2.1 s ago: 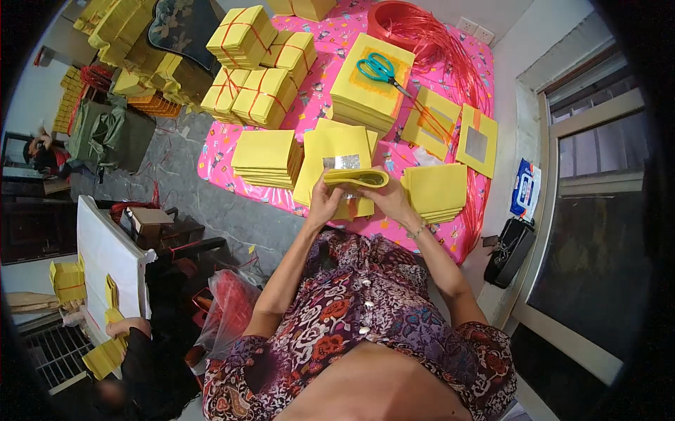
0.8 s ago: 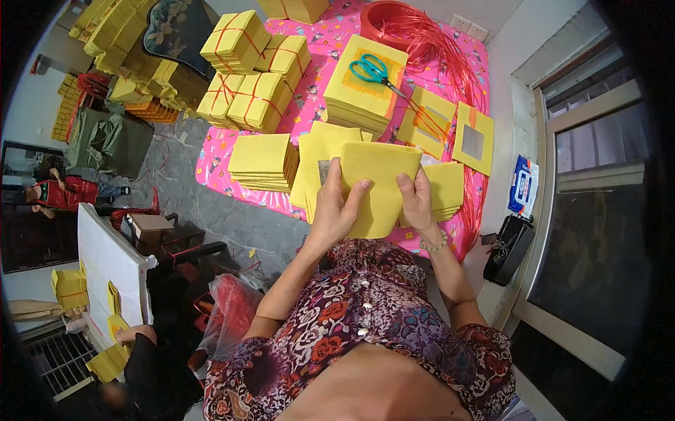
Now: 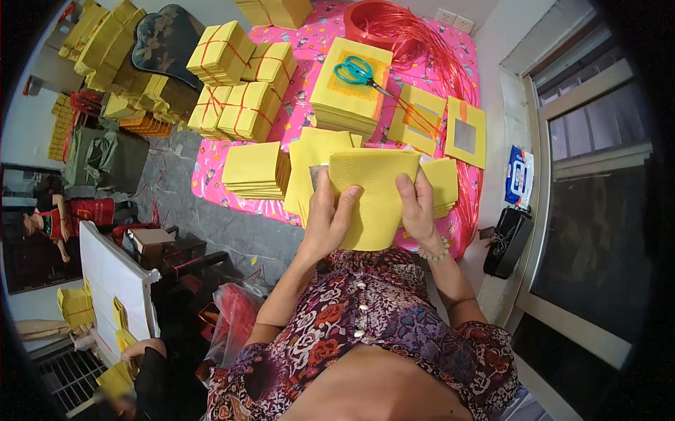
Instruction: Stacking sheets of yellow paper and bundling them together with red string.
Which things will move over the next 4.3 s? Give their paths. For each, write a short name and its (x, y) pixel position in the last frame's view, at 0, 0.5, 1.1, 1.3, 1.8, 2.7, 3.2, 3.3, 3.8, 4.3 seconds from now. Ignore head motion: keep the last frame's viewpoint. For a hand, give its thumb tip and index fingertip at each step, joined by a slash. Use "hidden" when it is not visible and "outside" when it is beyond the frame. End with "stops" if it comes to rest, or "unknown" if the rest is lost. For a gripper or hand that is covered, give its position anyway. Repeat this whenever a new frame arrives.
folded yellow paper packet: (372, 196) (370, 190) (382, 167) (391, 165) (399, 174) (406, 189) (417, 185) (416, 186) (418, 194) (412, 193)
left hand: (356, 186)/(347, 172) (358, 170)/(353, 153) (376, 148)/(375, 135) (385, 146)/(384, 136) (396, 156)/(396, 143) (416, 172)/(416, 157) (425, 178)/(416, 164) (423, 179)/(413, 166) (419, 184)/(410, 168) (411, 181)/(404, 177)
right hand: (400, 176)/(389, 159) (404, 158)/(392, 152) (398, 170)/(392, 178) (402, 181)/(399, 187) (414, 194)/(407, 196) (446, 179)/(437, 183) (446, 188)/(443, 194) (444, 190)/(443, 196) (430, 211)/(424, 217) (416, 199)/(424, 204)

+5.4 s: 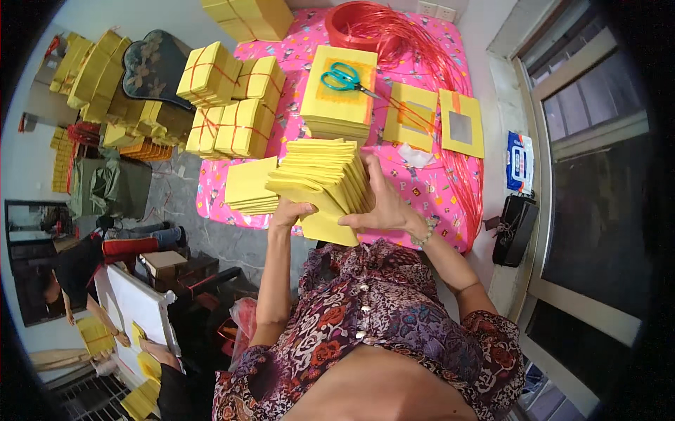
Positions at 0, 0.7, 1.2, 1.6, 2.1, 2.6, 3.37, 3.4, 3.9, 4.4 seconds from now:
stack of folded yellow paper: (322, 179) (300, 189) (303, 189) (307, 193) (303, 204) (272, 228) (273, 181) (270, 180) (259, 165) (234, 163)
left hand: (314, 206)/(314, 171) (321, 221)/(296, 178) (322, 220)/(294, 180) (324, 223)/(294, 178) (324, 222)/(308, 176) (328, 195)/(326, 169) (318, 168)/(307, 155) (317, 167)/(304, 153) (324, 171)/(301, 148) (318, 173)/(293, 147)
right hand: (344, 222)/(357, 156) (365, 205)/(363, 152) (372, 190)/(374, 184) (367, 191)/(366, 184) (376, 170)/(376, 151) (350, 163)/(350, 140) (349, 159)/(360, 152) (348, 159)/(360, 152) (342, 164)/(358, 147) (335, 168)/(350, 137)

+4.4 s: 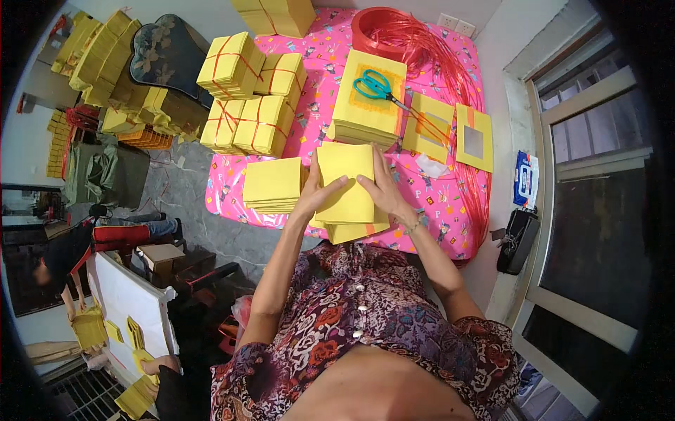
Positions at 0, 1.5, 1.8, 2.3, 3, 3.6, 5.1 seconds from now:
stack of folded yellow paper: (346, 184) (350, 184) (352, 187) (350, 188) (351, 187) (352, 188) (359, 190)
stack of folded yellow paper: (273, 184) (273, 184) (273, 184) (273, 184) (282, 190) (263, 173) (314, 171)
left hand: (345, 177)/(318, 149) (344, 183)/(327, 164) (347, 182)/(328, 163) (282, 191)/(265, 185) (279, 192)/(281, 191) (250, 184)/(266, 170) (291, 177)/(309, 162)
right hand: (361, 174)/(376, 144) (378, 184)/(381, 166) (374, 177)/(387, 150) (353, 202)/(352, 180) (353, 204)/(352, 181) (352, 204)/(352, 181) (332, 212)/(355, 174)

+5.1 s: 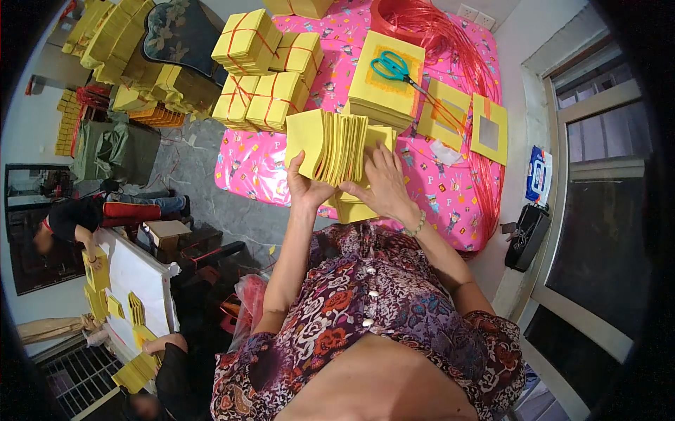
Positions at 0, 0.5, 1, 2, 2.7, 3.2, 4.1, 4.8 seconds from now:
stack of folded yellow paper: (371, 168) (374, 168) (369, 188) (369, 188) (369, 188) (369, 188) (367, 200) (368, 204)
stack of folded yellow paper: (326, 146) (327, 146) (329, 143) (342, 148) (347, 138) (345, 138) (358, 152) (358, 156)
folded yellow paper packet: hidden hidden (327, 140) (346, 120) (381, 47) (383, 74) stops
left hand: (302, 152)/(321, 139) (304, 151)/(321, 137) (323, 150)/(328, 135) (327, 142)/(343, 140) (332, 143)/(339, 141) (325, 143)/(337, 142) (339, 145)/(346, 143) (342, 147)/(345, 145)
right hand: (342, 189)/(367, 153) (339, 193)/(366, 150) (348, 190)/(353, 148) (370, 153)/(376, 141) (412, 76)/(405, 61) (392, 162)/(404, 138) (384, 175)/(391, 155) (395, 166)/(392, 156)

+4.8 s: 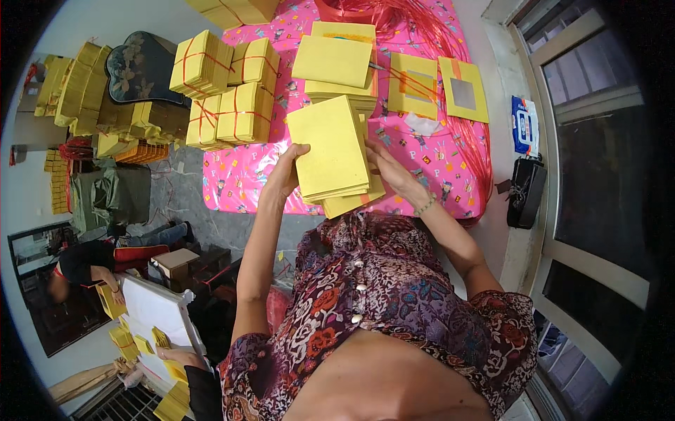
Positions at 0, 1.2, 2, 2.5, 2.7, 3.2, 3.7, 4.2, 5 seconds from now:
stack of folded yellow paper: (328, 148) (336, 143) (335, 145) (331, 153) (336, 149) (336, 150) (337, 147) (338, 142) (336, 138)
left hand: (307, 144)/(313, 141) (289, 147)/(306, 137) (318, 161)/(316, 151) (316, 157)/(317, 148) (315, 155)/(317, 146) (317, 156)/(322, 148) (314, 156)/(321, 148) (298, 146)/(316, 138) (290, 136)/(312, 128)
right hand: (368, 150)/(366, 141) (369, 153)/(369, 136) (371, 145)/(369, 129) (371, 139)/(356, 134) (372, 141)/(367, 123) unknown

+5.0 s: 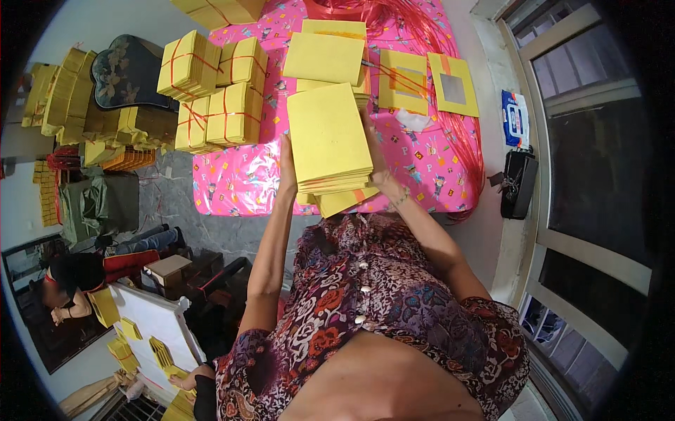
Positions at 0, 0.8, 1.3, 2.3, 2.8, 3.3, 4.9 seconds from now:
left hand: (282, 136)/(304, 126) (297, 108)/(307, 107) (320, 106)/(327, 102) (319, 114)/(326, 108) (320, 117)/(326, 108) (313, 92)/(323, 95) (323, 107)/(332, 88)
right hand: (370, 126)/(361, 110) (375, 200)/(376, 199) (340, 207)/(343, 203) (335, 205)/(337, 198) (334, 200)/(337, 195) (340, 212)/(342, 209) (338, 200)/(342, 199)

